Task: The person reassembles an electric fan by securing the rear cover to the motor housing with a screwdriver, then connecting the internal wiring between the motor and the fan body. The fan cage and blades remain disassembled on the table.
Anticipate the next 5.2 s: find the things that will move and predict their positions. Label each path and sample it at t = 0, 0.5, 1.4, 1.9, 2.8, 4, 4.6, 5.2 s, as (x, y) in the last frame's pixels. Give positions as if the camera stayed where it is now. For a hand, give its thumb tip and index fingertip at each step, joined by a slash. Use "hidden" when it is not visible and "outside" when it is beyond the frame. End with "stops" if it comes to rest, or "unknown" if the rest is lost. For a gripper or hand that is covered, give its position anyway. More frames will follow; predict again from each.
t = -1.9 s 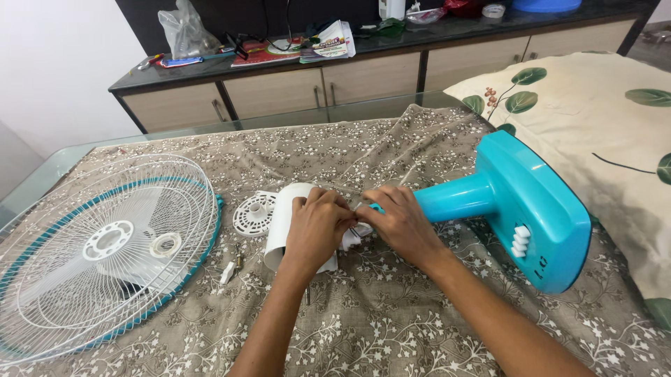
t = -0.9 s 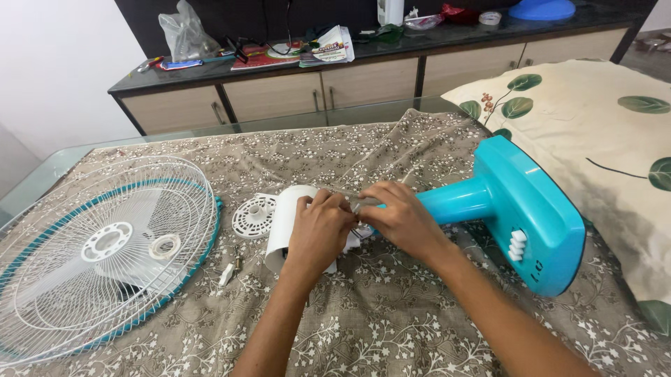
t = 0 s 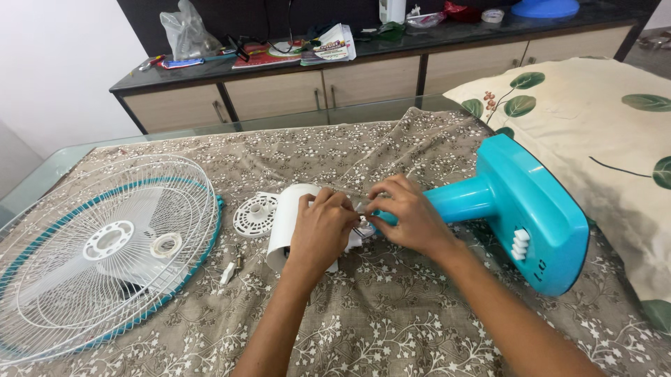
bundle of thin fan wires: (362, 215) (361, 215) (362, 216) (360, 216) (359, 216) (360, 221) (369, 231) (366, 227)
left hand: (351, 224)/(355, 224) (353, 225)/(354, 223) (352, 224)/(355, 224) (355, 224)/(352, 221) (355, 224)/(353, 221) (351, 205)/(349, 204) (360, 247)/(360, 240) (355, 244)/(364, 231)
right hand: (372, 220)/(372, 212) (371, 224)/(366, 216) (374, 218)/(373, 208) (368, 222)/(364, 215) (367, 221)/(364, 213) (395, 208)/(401, 208) (385, 238)/(386, 227) (375, 241)/(376, 230)

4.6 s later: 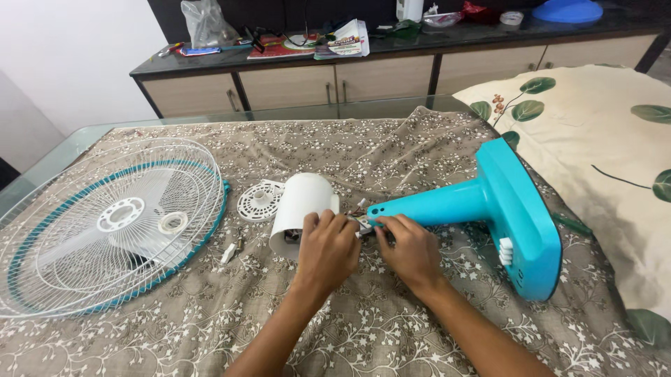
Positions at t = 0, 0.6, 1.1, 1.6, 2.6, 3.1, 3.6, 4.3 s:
right hand: (377, 228)/(379, 218) (368, 231)/(369, 221) (368, 230)/(369, 220) (371, 227)/(373, 220) (367, 230)/(367, 222) (365, 226)/(368, 224) (358, 240)/(360, 229) (366, 235)/(363, 221)

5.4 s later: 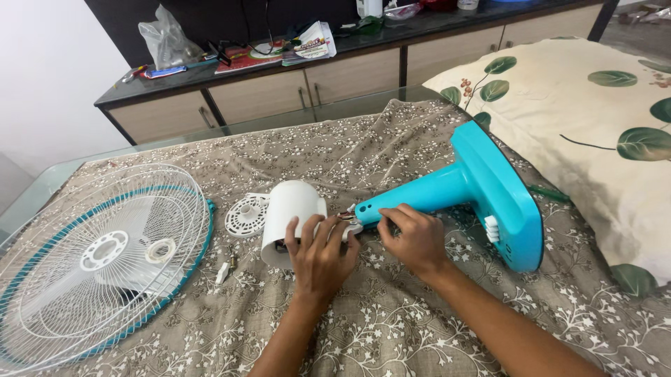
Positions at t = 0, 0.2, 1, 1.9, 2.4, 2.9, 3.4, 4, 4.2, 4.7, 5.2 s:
teal fan base with stand: (480, 191) (480, 191) (482, 190) (475, 190) (475, 190) (475, 190) (471, 191) (467, 194) stops
white fan motor housing: (292, 219) (292, 219) (292, 227) (281, 227) (278, 230) stops
bundle of thin fan wires: (346, 215) (346, 215) (346, 215) (327, 208) (318, 203) (319, 203) stops
left hand: (351, 233)/(344, 225) (371, 251)/(366, 247) (332, 228)/(349, 228) (319, 227)/(348, 216) (316, 226)/(342, 211) (316, 227)/(343, 215) (319, 227)/(336, 216) (321, 228)/(343, 214) (321, 228)/(343, 215) (324, 226)/(343, 213) (319, 228)/(334, 216)
right hand: (383, 218)/(381, 210) (381, 220)/(379, 212) (405, 203)/(404, 230) (336, 229)/(328, 219) (329, 216)/(317, 206) (332, 219)/(321, 205) (385, 208)/(395, 220) (342, 219)/(337, 210) (338, 216)/(337, 204) (336, 221)/(337, 208) (411, 189)/(398, 203)

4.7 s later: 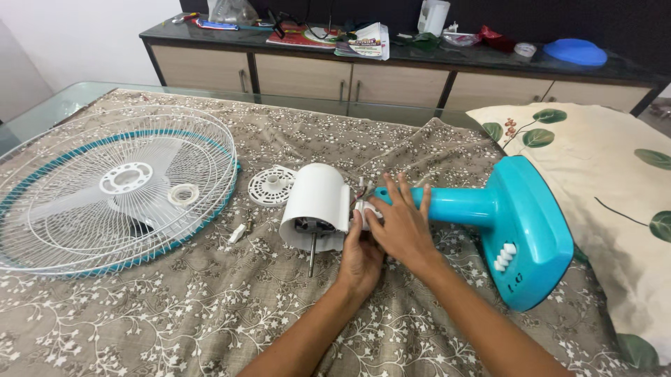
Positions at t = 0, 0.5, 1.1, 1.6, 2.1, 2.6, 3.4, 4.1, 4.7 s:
teal fan base with stand: (508, 218) (506, 219) (514, 222) (517, 222) (522, 220) (527, 224) (524, 224) (518, 224) (511, 228)
left hand: (353, 214)/(371, 208) (352, 214)/(362, 208) (352, 211)/(363, 206) (356, 214)/(367, 210) (402, 225)/(394, 230) (374, 204)/(373, 198) (373, 197)/(371, 194) (369, 195)/(367, 194) (360, 198)/(378, 191)
right hand: (367, 212)/(370, 201) (444, 203)/(424, 214) (450, 203)/(440, 213) (455, 203)/(442, 213) (457, 202)/(445, 209) (456, 204)/(446, 211) (454, 205)/(444, 210) (448, 206)/(438, 213) (437, 210)/(427, 217)

